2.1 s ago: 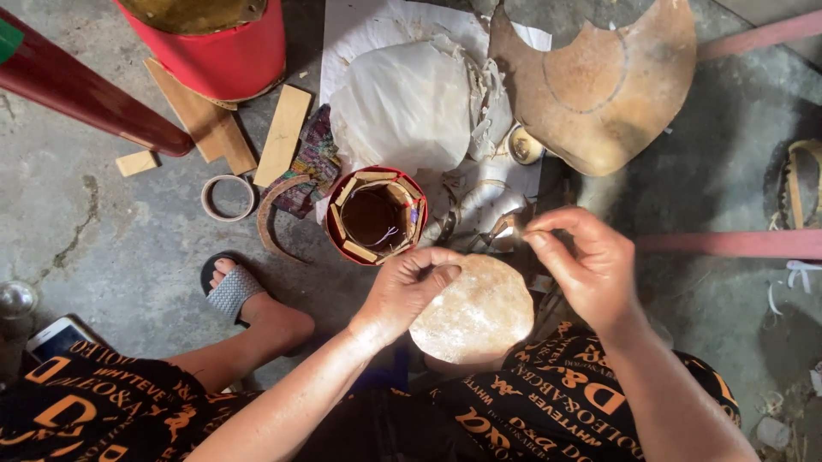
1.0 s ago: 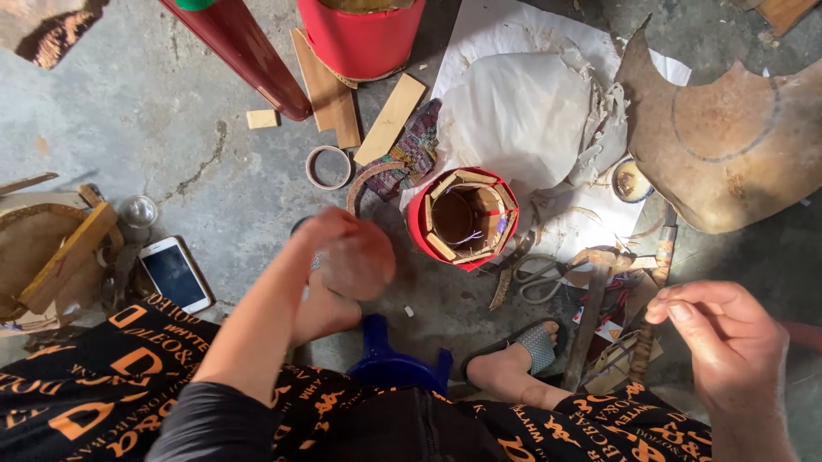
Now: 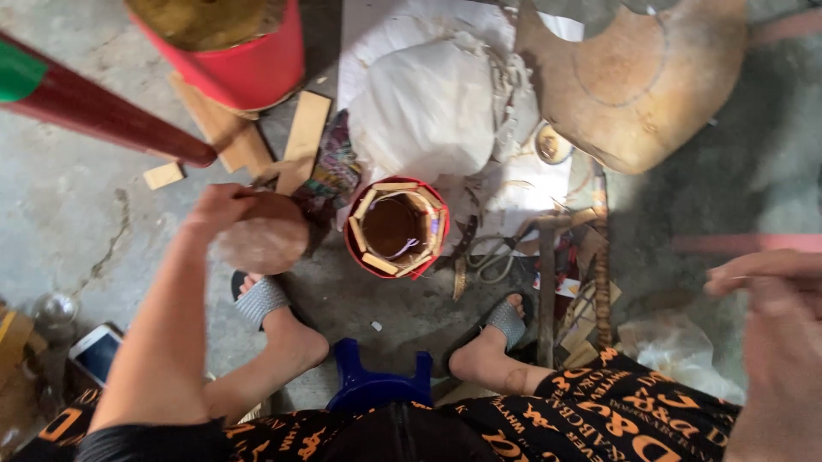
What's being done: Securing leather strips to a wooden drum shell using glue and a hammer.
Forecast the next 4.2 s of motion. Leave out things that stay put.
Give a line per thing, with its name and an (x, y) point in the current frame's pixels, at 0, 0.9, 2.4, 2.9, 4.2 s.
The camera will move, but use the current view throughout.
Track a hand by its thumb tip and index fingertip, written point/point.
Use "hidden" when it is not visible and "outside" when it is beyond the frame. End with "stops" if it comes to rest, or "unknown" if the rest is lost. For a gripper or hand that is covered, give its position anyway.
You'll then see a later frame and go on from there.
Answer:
round leather drumhead: (263, 234) (498, 280) (505, 249) (506, 236) (527, 216)
curved leather strip: hidden (516, 225) (519, 189) (613, 145) (546, 171)
left hand: (255, 200)/(256, 195) (490, 251)/(496, 247) (485, 221)/(484, 219) (501, 209)/(501, 207) (518, 214)/(524, 206)
right hand: (754, 275)/(732, 275) (556, 260)/(557, 263) (520, 193)/(520, 198) (622, 196)/(632, 199) (557, 204)/(564, 200)

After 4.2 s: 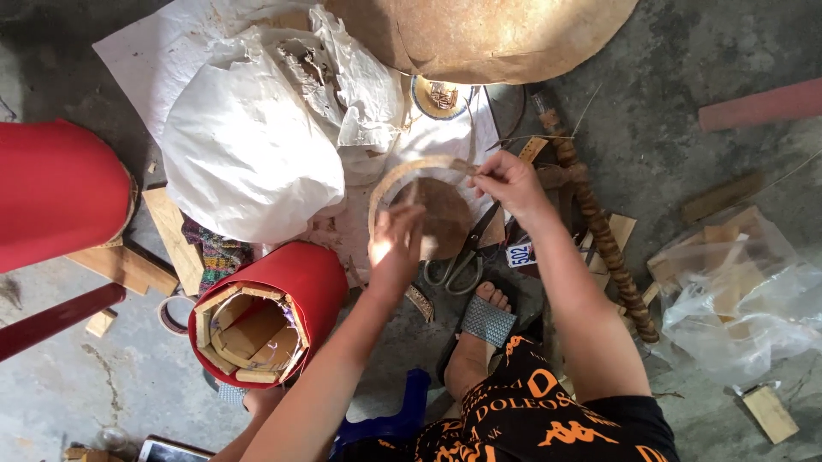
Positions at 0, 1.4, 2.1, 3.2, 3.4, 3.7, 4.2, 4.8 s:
left hand: (421, 223)/(424, 209) (396, 198)/(400, 184) (398, 192)/(406, 184) (397, 197)/(401, 190) (398, 207)/(413, 186) (408, 214)/(414, 192) (417, 193)/(413, 185) (420, 182)/(416, 180)
right hand: (472, 180)/(477, 173) (447, 193)/(448, 188) (446, 190)/(446, 188) (432, 205)/(433, 201) (432, 206)/(433, 201) (430, 188)/(431, 187) (424, 179)/(428, 179) (422, 178)/(420, 177)

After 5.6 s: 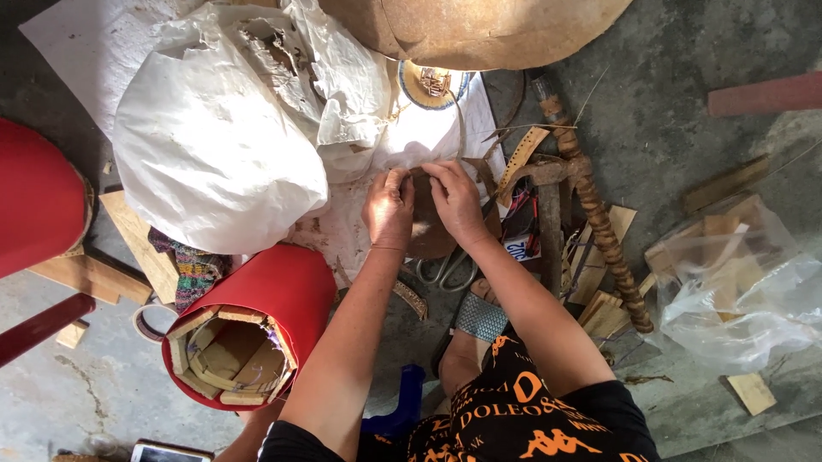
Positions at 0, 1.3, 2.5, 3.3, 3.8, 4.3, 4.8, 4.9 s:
claw hammer: (550, 209) (485, 206) (432, 204) (448, 202) (500, 207) (505, 205) (442, 207) (431, 207)
left hand: (410, 178)/(407, 176) (411, 180)/(406, 177) (415, 181)/(409, 178) (413, 179)/(404, 171) (416, 194)/(393, 178) (402, 183)/(399, 176) (405, 185)/(402, 180) (409, 185)/(404, 183)
right hand: (434, 177)/(421, 166) (455, 242)/(476, 237) (439, 224)/(443, 186) (442, 223)/(456, 186) (488, 232)/(507, 205) (492, 227)/(512, 203) (444, 233)/(454, 211) (433, 230)/(443, 190)

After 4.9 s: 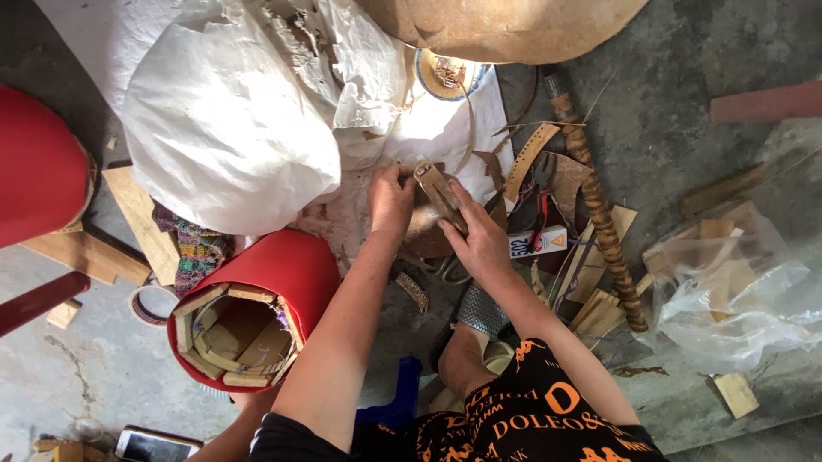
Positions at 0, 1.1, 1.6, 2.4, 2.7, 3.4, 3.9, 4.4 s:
round leather drumhead: (425, 222) (428, 222) (437, 216) (417, 311) outside outside outside outside
curved leather strip: hidden hidden (427, 171) (451, 351) outside hidden hidden hidden
claw hammer: (441, 198) (440, 199) (521, 201) (497, 207) (493, 215) hidden hidden hidden
left hand: (416, 178)/(411, 175) (411, 176)/(399, 165) (415, 177)/(416, 173) (408, 332)/(413, 330) outside outside outside outside
right hand: (441, 221)/(454, 182) (446, 219)/(452, 180) (502, 224)/(521, 200) (489, 256)/(500, 216) (502, 265)/(499, 218) outside outside outside

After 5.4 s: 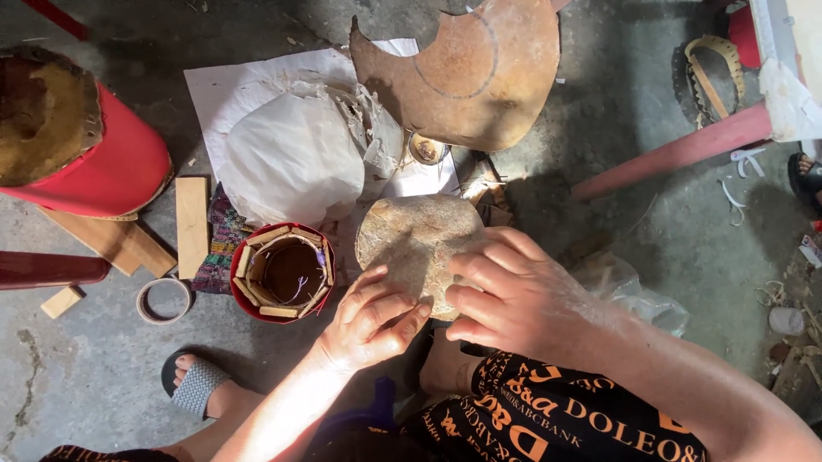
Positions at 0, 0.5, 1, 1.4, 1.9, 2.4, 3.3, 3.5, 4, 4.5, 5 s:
round leather drumhead: (421, 250) (451, 283) (409, 270) (415, 254) (417, 247) (408, 253) (410, 253) (409, 253) (416, 224) (414, 247) (323, 303)
curved leather strip: hidden (420, 326) (401, 233) (406, 220) (395, 221) hidden hidden hidden (403, 212) (433, 272) (343, 397)
claw hammer: hidden hidden (458, 240) (463, 237) (441, 230) (417, 224) (429, 226) (422, 222) (465, 227) (469, 247) hidden
left hand: (429, 303)/(421, 317) (434, 260)/(435, 255) (393, 239)/(393, 237) (398, 225)/(396, 224) (395, 223)/(393, 219) (396, 228)/(392, 227) (400, 227)/(393, 225) (400, 228)/(392, 226) (411, 220)/(414, 213) (396, 262)/(404, 257) (339, 363)/(337, 357)
right hand: (437, 331)/(458, 298) (450, 257)/(445, 253) (453, 269)/(465, 245) (463, 263)/(474, 236) (427, 249)/(439, 242) (417, 242)/(426, 227) (428, 251)/(439, 249) (420, 242)/(432, 226) (465, 248)/(476, 226) (483, 215)/(491, 204) (340, 452)/(343, 378)

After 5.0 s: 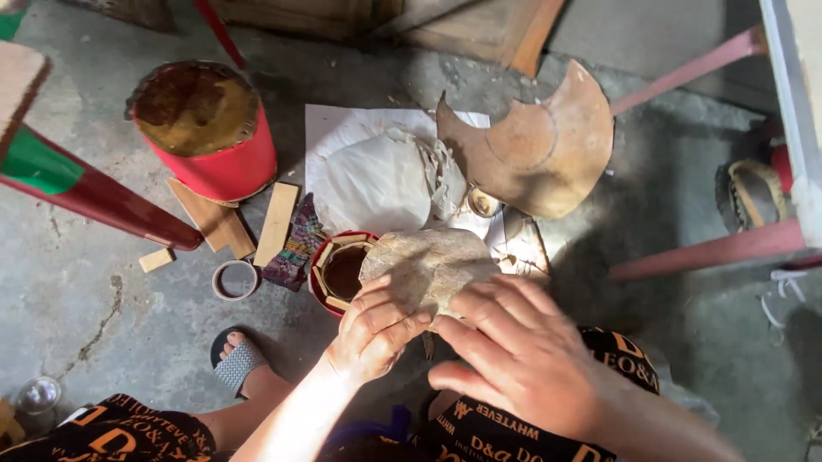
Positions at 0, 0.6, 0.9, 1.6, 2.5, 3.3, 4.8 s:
round leather drumhead: (428, 269) (412, 263) (417, 266) (415, 295) (363, 296) (361, 278) (361, 274)
curved leather strip: (428, 344) (394, 341) (400, 352) (381, 369) (335, 346) (342, 329) (355, 323)
left hand: (420, 326)/(425, 317) (404, 312)/(400, 316) (408, 316)/(406, 325) (399, 282)/(395, 280) (339, 262)/(338, 253) (333, 258)/(327, 248) (333, 264)/(333, 243)
right hand: (425, 379)/(439, 321) (426, 324)/(429, 322) (434, 333)/(433, 333) (441, 272)/(443, 267) (370, 251)/(369, 243) (364, 238)/(362, 231) (350, 237)/(347, 230)

